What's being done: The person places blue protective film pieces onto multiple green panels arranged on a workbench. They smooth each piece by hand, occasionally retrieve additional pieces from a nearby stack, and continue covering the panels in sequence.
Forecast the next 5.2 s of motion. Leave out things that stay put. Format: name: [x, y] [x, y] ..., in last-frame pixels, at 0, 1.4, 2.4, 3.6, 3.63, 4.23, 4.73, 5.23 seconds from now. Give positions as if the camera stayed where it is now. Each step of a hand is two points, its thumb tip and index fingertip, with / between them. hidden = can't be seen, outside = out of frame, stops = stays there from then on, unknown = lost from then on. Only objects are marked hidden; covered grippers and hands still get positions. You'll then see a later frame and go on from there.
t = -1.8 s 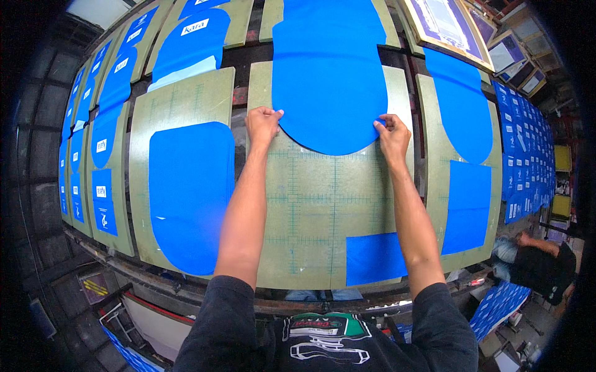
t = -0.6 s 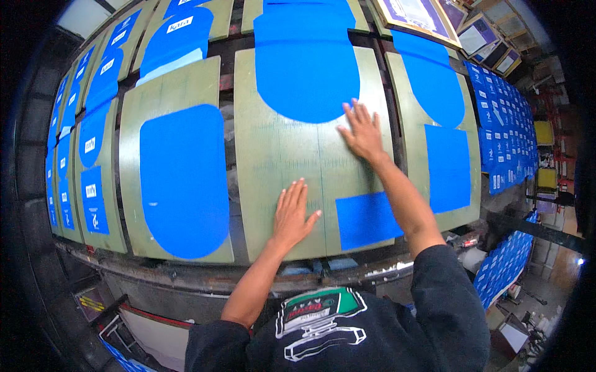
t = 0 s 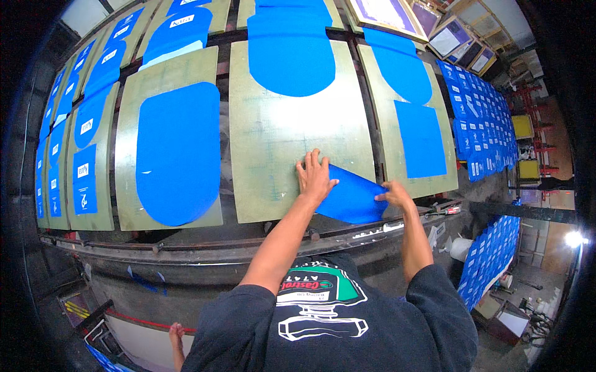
rectangular blue sheet: [352, 195] [298, 120] [299, 119] [303, 120] [298, 120] [304, 116] stops
left hand: [335, 182]/[325, 162] [263, 140]/[256, 141] [263, 137]/[258, 141] [274, 139]/[264, 142] [273, 141]/[264, 144] [153, 184]/[138, 180] [150, 166]/[146, 167] [315, 232]/[307, 229]
right hand: [377, 201]/[380, 191] [337, 133]/[343, 125] [338, 133]/[345, 124] [342, 131]/[350, 120] [339, 128]/[349, 116] [281, 116]/[289, 99] [325, 214]/[345, 207] [389, 364]/[391, 366]

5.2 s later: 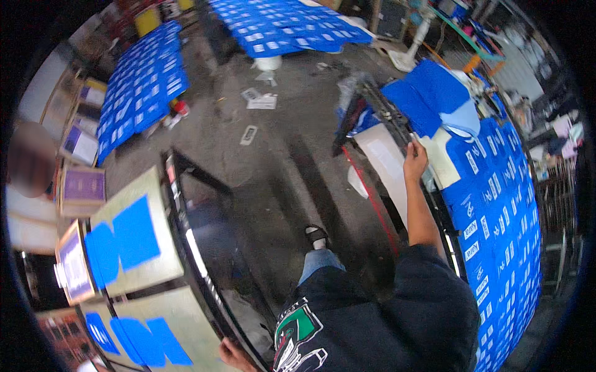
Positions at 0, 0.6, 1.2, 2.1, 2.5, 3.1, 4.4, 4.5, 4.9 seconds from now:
rectangular blue sheet: [410, 104] [410, 104] [403, 103] [407, 106] [405, 104] [275, 146] [189, 334] stops
left hand: [225, 342]/[229, 342] [255, 267]/[254, 270] [264, 276]/[261, 280] [268, 284]/[265, 287] [266, 284]/[264, 287] [255, 260]/[258, 253] [208, 354]/[213, 354] [213, 354]/[217, 354] [219, 354]/[222, 355]
right hand: [407, 145]/[411, 141] [413, 122]/[415, 120] [411, 118]/[414, 118] [417, 116]/[418, 116] [411, 123]/[412, 117] [294, 157]/[293, 157] [181, 309]/[173, 303] [181, 307]/[177, 304] [186, 304]/[181, 301]

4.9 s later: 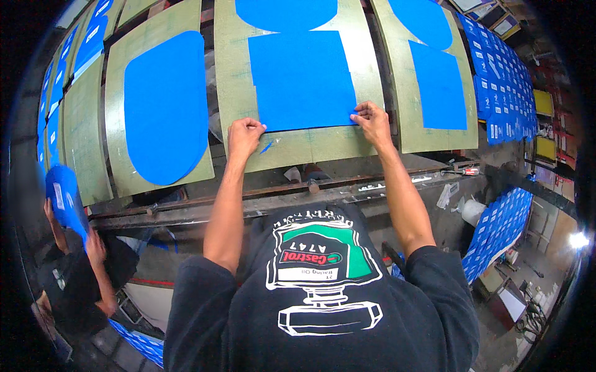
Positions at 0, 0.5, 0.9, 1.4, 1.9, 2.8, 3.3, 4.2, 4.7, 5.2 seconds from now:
stack of rounded blue sheets: [166, 107] [166, 107] [166, 107] [166, 107] [166, 107] [166, 107] [166, 107] [166, 107] [161, 113] [187, 165]
left hand: [263, 126]/[259, 128] [262, 132]/[258, 134] [261, 131]/[257, 134] [264, 132]/[260, 135] [265, 132]/[261, 134] [264, 133]/[259, 137] [274, 160]/[267, 147] [169, 171]/[163, 171] [151, 132]/[135, 137] [142, 120]/[149, 119]
right hand: [353, 117]/[356, 109] [353, 122]/[359, 112] [352, 122]/[359, 112] [354, 122]/[363, 111] [354, 121]/[363, 111] [354, 121]/[362, 110] [341, 95]/[356, 78] [340, 78]/[352, 60] [198, 118]/[225, 95] [202, 111]/[216, 92]

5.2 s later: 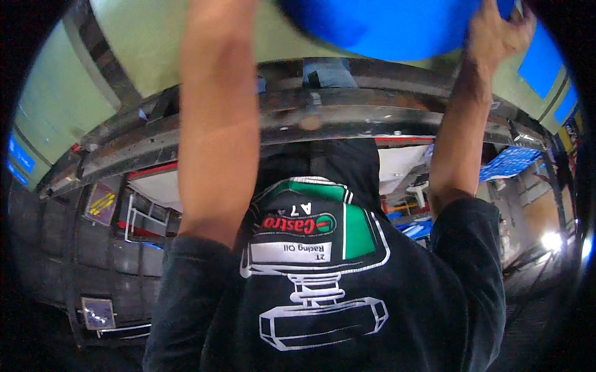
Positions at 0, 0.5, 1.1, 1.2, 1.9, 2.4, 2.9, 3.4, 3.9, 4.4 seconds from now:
stack of rounded blue sheets: [391, 23] hidden hidden hidden hidden [45, 71] hidden hidden hidden hidden
rounded blue sheet: hidden hidden hidden hidden hidden [35, 114] [38, 92] hidden hidden hidden

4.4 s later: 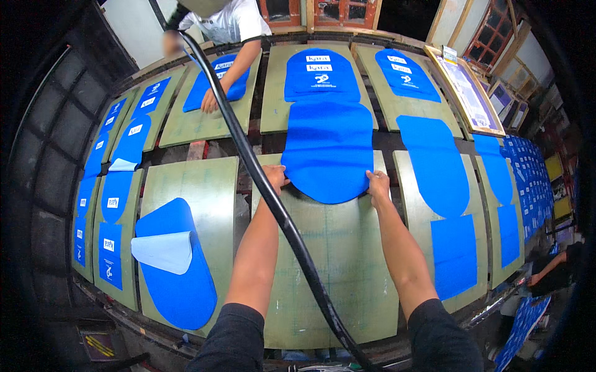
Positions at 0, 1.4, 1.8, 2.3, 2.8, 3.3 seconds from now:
rounded blue sheet: [328, 152] [321, 173] [319, 173] [316, 173] [319, 173] [322, 173]
left hand: [283, 166]/[283, 168] [277, 202]/[275, 205] stops
right hand: [365, 171]/[369, 171] [364, 200]/[372, 192] stops

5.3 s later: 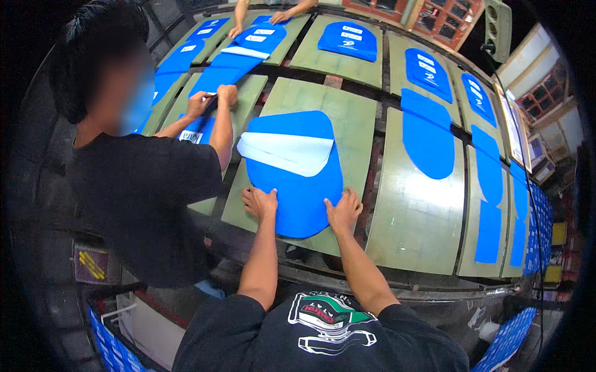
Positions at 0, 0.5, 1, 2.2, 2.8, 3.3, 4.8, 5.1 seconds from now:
stack of rounded blue sheets: [292, 173] [298, 176] [299, 189] [417, 220] stops
rounded blue sheet: hidden hidden [372, 188] [430, 278] [302, 169] [325, 103] [323, 97] [322, 99]
left hand: [272, 190]/[252, 190] [275, 188]/[272, 187] [276, 196]/[268, 195] [380, 242]/[377, 262] [276, 179]/[311, 198] [297, 65]/[298, 67] [285, 110]/[282, 113] [283, 113]/[280, 115]
right hand: [329, 200]/[344, 192] [341, 194]/[342, 199] [404, 191]/[409, 186] [473, 268]/[479, 265] [372, 176]/[373, 163] [385, 71]/[384, 66] [345, 135]/[349, 133] [345, 135]/[349, 133]

